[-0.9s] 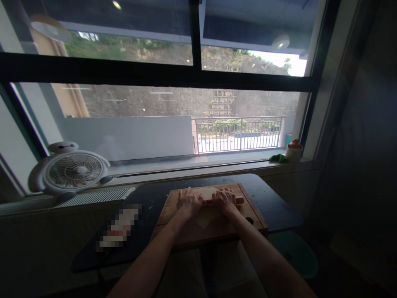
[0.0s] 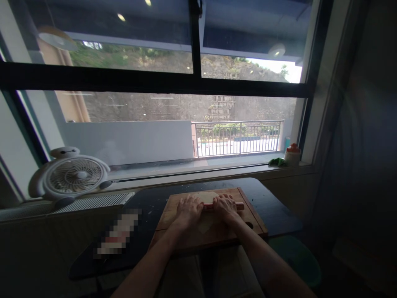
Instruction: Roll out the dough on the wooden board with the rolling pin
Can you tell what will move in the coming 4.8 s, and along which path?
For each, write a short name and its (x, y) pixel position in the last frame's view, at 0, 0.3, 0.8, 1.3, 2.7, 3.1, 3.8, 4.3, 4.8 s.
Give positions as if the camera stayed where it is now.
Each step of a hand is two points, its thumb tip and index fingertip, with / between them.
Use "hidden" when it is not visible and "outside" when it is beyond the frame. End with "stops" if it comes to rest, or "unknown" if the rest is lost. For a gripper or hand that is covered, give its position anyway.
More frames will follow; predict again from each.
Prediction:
left hand: (202, 205)/(200, 199) (202, 200)/(201, 199) (201, 215)/(200, 206) (202, 201)/(201, 200) (200, 215)/(201, 208) (202, 197)/(201, 196) (201, 205)/(198, 198) (201, 200)/(200, 199) (200, 205)/(199, 202)
right hand: (215, 199)/(216, 203) (215, 195)/(216, 201) (215, 206)/(215, 205) (214, 195)/(216, 200) (214, 210)/(216, 200) (213, 193)/(215, 197) (213, 199)/(215, 197) (212, 196)/(214, 200) (213, 204)/(214, 199)

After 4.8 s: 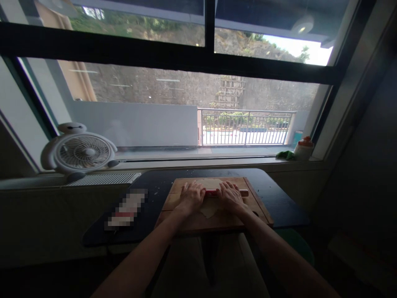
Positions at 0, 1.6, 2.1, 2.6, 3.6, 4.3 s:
wooden rolling pin with red label: (214, 193) (216, 199) (213, 200) (218, 201) (213, 189) (212, 188)
left hand: (205, 191)/(204, 188) (208, 204)/(206, 202) (209, 203)/(207, 199) (212, 205)/(208, 202) (207, 193)/(204, 190) (208, 193)/(204, 190)
right hand: (219, 191)/(220, 187) (215, 185)/(216, 181) (197, 189)/(200, 183) (203, 191)/(200, 188) (220, 205)/(218, 208) (218, 179)/(215, 177)

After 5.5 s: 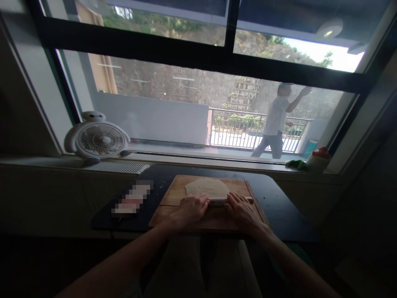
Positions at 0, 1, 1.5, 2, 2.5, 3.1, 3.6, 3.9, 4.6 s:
wooden rolling pin with red label: (217, 201) (215, 188) (215, 195) (216, 186) (215, 189) (216, 192) (217, 186) (211, 196) (212, 197)
left hand: (209, 199)/(209, 199) (207, 181)/(205, 181) (202, 197)/(203, 189) (208, 180)/(206, 175) (203, 189)/(202, 181) (202, 194)/(204, 188) (208, 181)/(206, 176) (198, 186)/(199, 180) (202, 185)/(203, 184)
right hand: (228, 203)/(226, 195) (221, 182)/(222, 182) (220, 198)/(223, 187) (220, 179)/(221, 181) (218, 190)/(221, 183) (222, 195)/(223, 190) (221, 184)/(222, 186) (215, 208)/(212, 198) (220, 206)/(218, 198)

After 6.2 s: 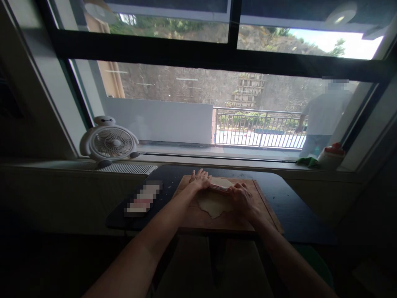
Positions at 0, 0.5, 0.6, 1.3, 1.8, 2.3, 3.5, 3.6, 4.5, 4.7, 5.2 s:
wooden rolling pin with red label: (221, 189) (214, 192) (212, 189) (212, 192) (213, 194) (212, 189) (212, 194) (213, 190) (215, 187) (215, 187) (212, 191)
left hand: (210, 178)/(211, 176) (203, 194)/(201, 187) (206, 190)/(204, 185) (210, 195)/(210, 192) (214, 197)/(215, 190) (215, 182)/(210, 185) (209, 197)/(212, 191) (212, 191)/(212, 186) (209, 183)/(206, 185) (208, 184)/(207, 184) (203, 189)/(205, 184)
right hand: (230, 189)/(231, 194) (231, 186)/(231, 190) (227, 177)/(228, 182) (233, 182)/(233, 186) (234, 183)/(234, 187) (231, 175)/(232, 183) (235, 186)/(234, 192) (234, 182)/(233, 189) (236, 181)/(234, 185) (236, 182)/(235, 186) (234, 189)/(232, 188)

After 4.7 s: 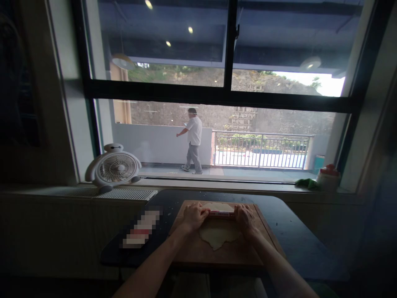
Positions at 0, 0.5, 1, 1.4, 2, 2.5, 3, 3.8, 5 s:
left hand: (209, 210)/(209, 211) (205, 216)/(206, 210) (203, 220)/(206, 214) (208, 211)/(207, 207) (202, 224)/(205, 213) (206, 209)/(206, 210) (206, 213)/(206, 209) stops
right hand: (237, 207)/(236, 211) (236, 215)/(234, 214) (236, 217)/(236, 221) (234, 208)/(236, 216) (235, 219)/(234, 222) (233, 208)/(235, 216) (234, 210)/(234, 216) (233, 211)/(234, 218) (233, 209)/(232, 214)

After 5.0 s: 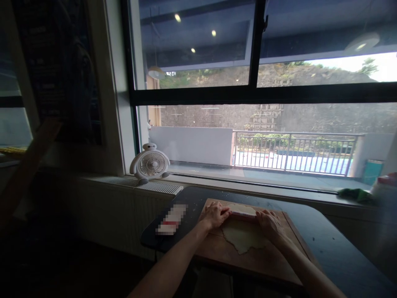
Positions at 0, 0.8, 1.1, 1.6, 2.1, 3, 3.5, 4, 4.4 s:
left hand: (231, 213)/(230, 210) (232, 211)/(231, 209) (228, 221)/(230, 212) (232, 206)/(230, 207) (228, 220)/(230, 211) (229, 218)/(229, 210) (230, 207)/(230, 206) (230, 207)/(229, 208) (230, 220)/(231, 214)
right hand: (258, 213)/(257, 217) (258, 211)/(256, 211) (262, 223)/(259, 214) (257, 210)/(256, 212) (258, 224)/(257, 214) (257, 223)/(256, 213) (255, 213)/(254, 210) (254, 212)/(254, 210) (259, 229)/(256, 219)

